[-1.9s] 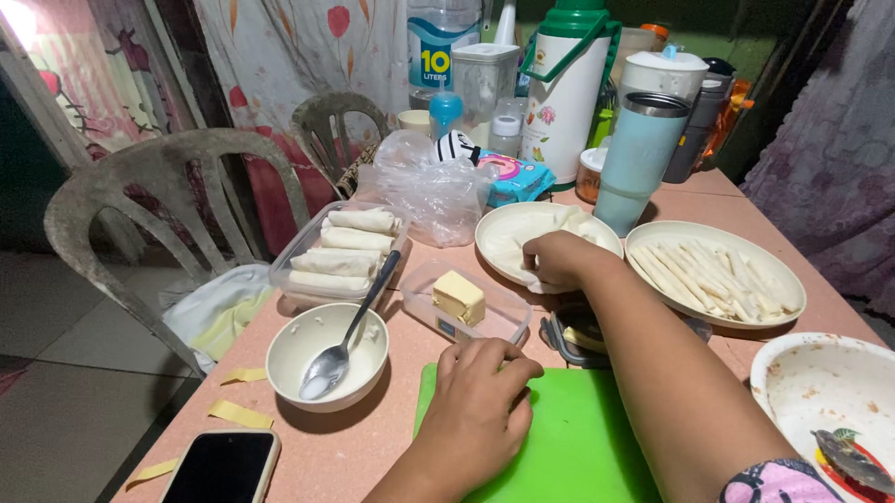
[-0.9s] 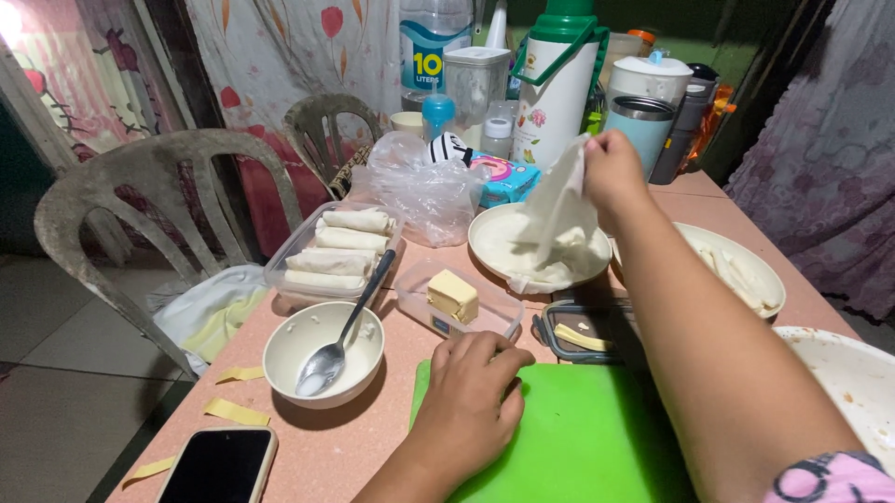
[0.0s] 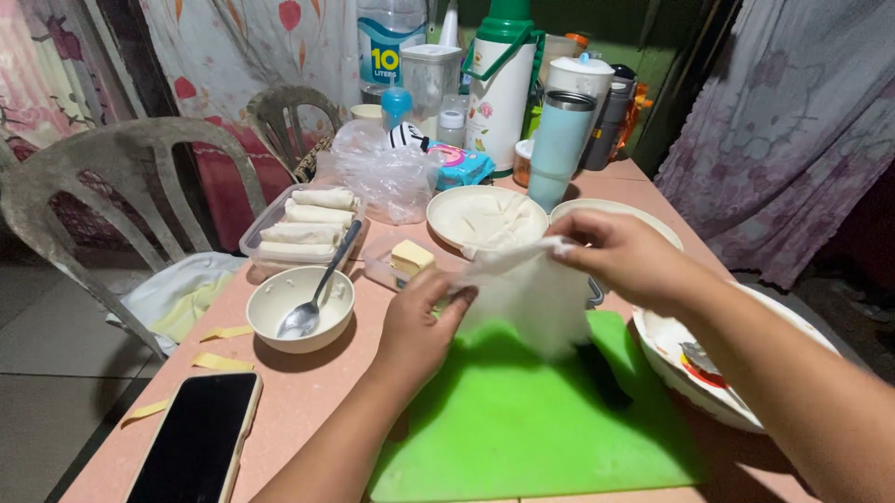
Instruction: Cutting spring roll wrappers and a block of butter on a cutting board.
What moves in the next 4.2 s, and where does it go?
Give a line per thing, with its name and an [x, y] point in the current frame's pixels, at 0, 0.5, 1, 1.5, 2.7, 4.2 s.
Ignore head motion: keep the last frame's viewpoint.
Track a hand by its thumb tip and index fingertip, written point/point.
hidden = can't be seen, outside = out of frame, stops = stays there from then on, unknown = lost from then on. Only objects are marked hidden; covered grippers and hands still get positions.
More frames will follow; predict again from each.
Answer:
black-handled kitchen knife: [593, 361] [593, 361] [576, 332] [534, 381] [510, 381] [591, 461]
thin white spring roll wrapper: [531, 293] [535, 426] [545, 473] [528, 447] stops
left hand: [471, 297]/[468, 287] [475, 437]/[485, 436] [446, 472]/[456, 465] [513, 403]/[470, 346] [513, 415]/[469, 349] [513, 393]/[470, 349]
right hand: [555, 256]/[547, 253] [602, 472]/[562, 464] [588, 377]/[579, 330] [551, 403]/[543, 378] [545, 422]/[518, 360] [611, 498]/[579, 419]

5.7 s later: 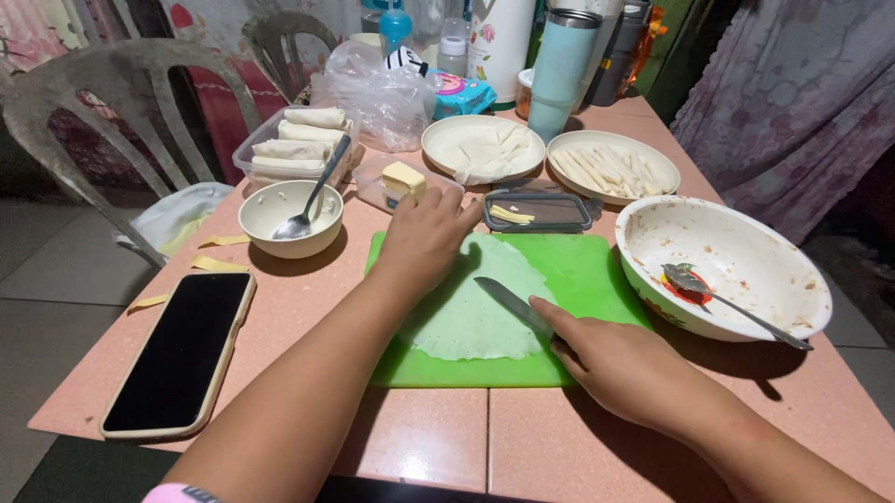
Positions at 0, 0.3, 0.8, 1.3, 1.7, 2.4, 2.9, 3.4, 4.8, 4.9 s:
black-handled kitchen knife: [545, 330] [545, 328] [549, 332] [559, 342] [610, 384] [652, 330] [541, 275] [535, 258] [569, 229] [570, 234]
thin white spring roll wrapper: [473, 300] [473, 300] [473, 300] [473, 300] [473, 300] [473, 300] [487, 302] [472, 288] [511, 146] [505, 122]
left hand: [456, 235]/[474, 207] [490, 276]/[491, 253] [512, 336]/[479, 259] [512, 337]/[478, 259] [513, 337]/[479, 259] [495, 337]/[493, 297] [506, 339]/[469, 282] [468, 329]/[464, 294] [506, 125]/[497, 111] [505, 89]/[497, 82]
right hand: [557, 357]/[532, 301] [561, 358]/[528, 300] [582, 376]/[540, 306] [594, 391]/[563, 324] [654, 436]/[617, 374] [654, 381]/[649, 312] [514, 295]/[548, 263] [522, 282]/[542, 270] [546, 241]/[556, 240] [544, 242]/[554, 242]

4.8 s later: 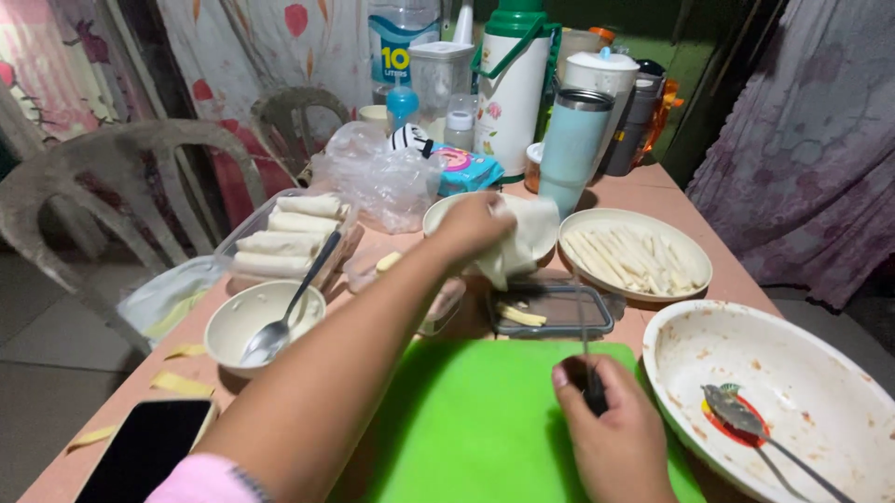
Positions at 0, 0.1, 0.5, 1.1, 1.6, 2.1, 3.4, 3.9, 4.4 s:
black-handled kitchen knife: [587, 361] [588, 365] [582, 374] [585, 370] [587, 369] [590, 371] [628, 403] [653, 379] [646, 392]
thin white spring roll wrapper: [517, 238] [510, 210] [493, 239] stops
thin white spring roll wrapper: hidden hidden hidden hidden [497, 219] [478, 164] [534, 457] [513, 457] [516, 438]
left hand: [510, 221]/[500, 202] [509, 182]/[501, 171] [466, 225]/[464, 222] [467, 264]/[458, 248] [481, 177]/[476, 159] [483, 94]/[477, 75] outside/[506, 417] [462, 382]/[450, 360] [442, 467]/[465, 460]
right hand: [559, 375]/[572, 371] [557, 375]/[569, 371] [553, 373]/[566, 373] [557, 373]/[564, 374] [560, 374]/[567, 376] [563, 372]/[570, 375] [596, 442]/[566, 388] [602, 404]/[578, 358] [638, 450]/[602, 407]

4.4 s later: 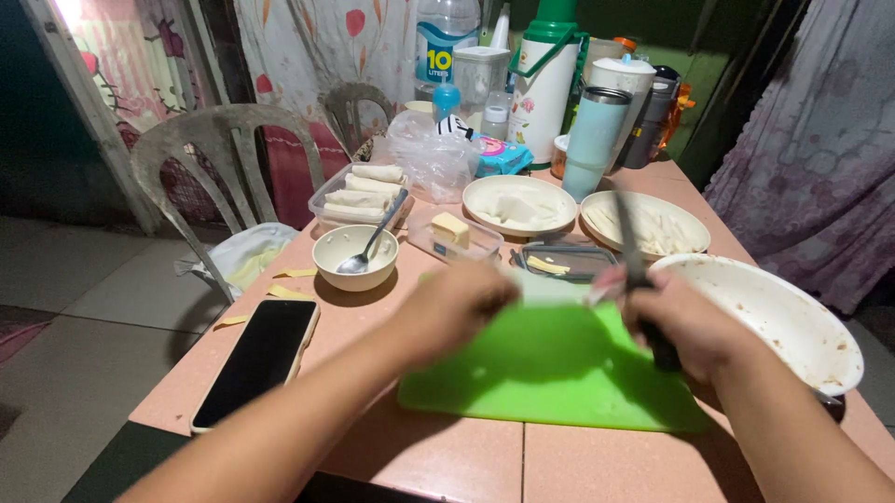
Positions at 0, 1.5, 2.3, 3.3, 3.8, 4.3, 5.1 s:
black-handled kitchen knife: [636, 277] [513, 305] [519, 311] [550, 337] [539, 331] [555, 345] [608, 395]
thin white spring roll wrapper: [545, 291] [536, 347] stops
left hand: [495, 307]/[511, 301] [512, 337]/[486, 294] [513, 337]/[486, 294] [514, 335]/[487, 294] [530, 328]/[510, 280] [539, 349]/[501, 287] [541, 348]/[503, 289]
right hand: [628, 314]/[605, 291] [543, 337]/[511, 291] [548, 343]/[517, 297] [586, 377]/[542, 319] [578, 378]/[538, 319] [601, 400]/[557, 334] [658, 465]/[620, 390]

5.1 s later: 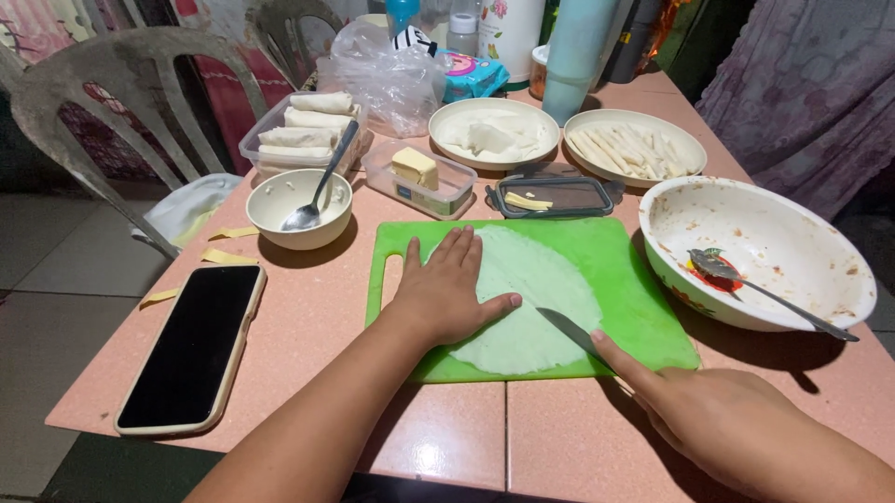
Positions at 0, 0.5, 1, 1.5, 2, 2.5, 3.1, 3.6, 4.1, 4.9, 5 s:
black-handled kitchen knife: [592, 345] [644, 384] [626, 342] [580, 321] [582, 264] [554, 267] [551, 264] [601, 222] [606, 222] [596, 236] [597, 237]
thin white spring roll wrapper: [520, 302] [520, 302] [520, 302] [506, 301] [515, 303] [483, 326] [361, 177] [546, 285] [512, 140] [502, 129] [502, 129]
left hand: [517, 300]/[473, 235] [516, 300]/[472, 236] [500, 308]/[492, 278] [486, 313]/[481, 299] [490, 330]/[479, 297] [453, 342]/[450, 324] [319, 130]/[347, 128] [528, 280]/[516, 243] [516, 122]/[510, 111] [467, 127]/[469, 125] [469, 122]/[472, 120]
right hand: [645, 415]/[604, 339] [712, 463]/[660, 374] [660, 396]/[612, 324] [609, 366]/[570, 299] [582, 287]/[591, 271] [536, 292]/[555, 260] [545, 281]/[554, 260] [575, 232]/[581, 231] [578, 230]/[579, 232] [567, 240]/[570, 229] [566, 239]/[571, 228]

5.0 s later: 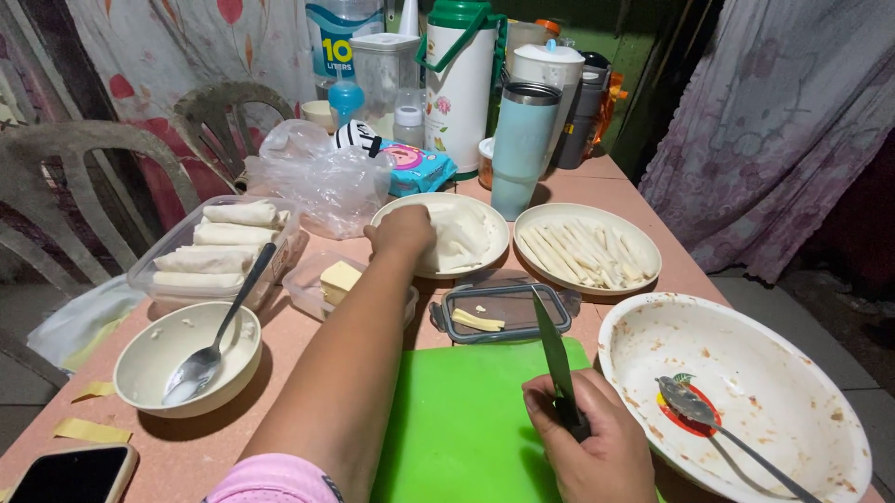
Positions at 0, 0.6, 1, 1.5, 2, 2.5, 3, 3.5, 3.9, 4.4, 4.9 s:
black-handled kitchen knife: [565, 397] [579, 392] [593, 410] [570, 434] [558, 411] [523, 298] [548, 468] [497, 463] [438, 442] [423, 427] [437, 440]
thin white spring roll wrapper: hidden [430, 174] [432, 379] outside outside [429, 419] [446, 501] outside stops
left hand: [419, 230]/[423, 225] [428, 76]/[415, 79] [525, 279]/[508, 267] [543, 399]/[518, 399] [501, 399]/[491, 386] [380, 378]/[378, 345] outside [383, 472]/[373, 432] [435, 483]/[391, 409] stops
right hand: [529, 401]/[533, 383] [539, 388]/[538, 387] [549, 404]/[537, 376] [507, 455]/[532, 388] [490, 432]/[501, 389] [522, 342]/[515, 333] [562, 499]/[546, 481] [500, 500]/[517, 472] [479, 485]/[431, 412] [466, 479]/[427, 409] [485, 500]/[437, 415]

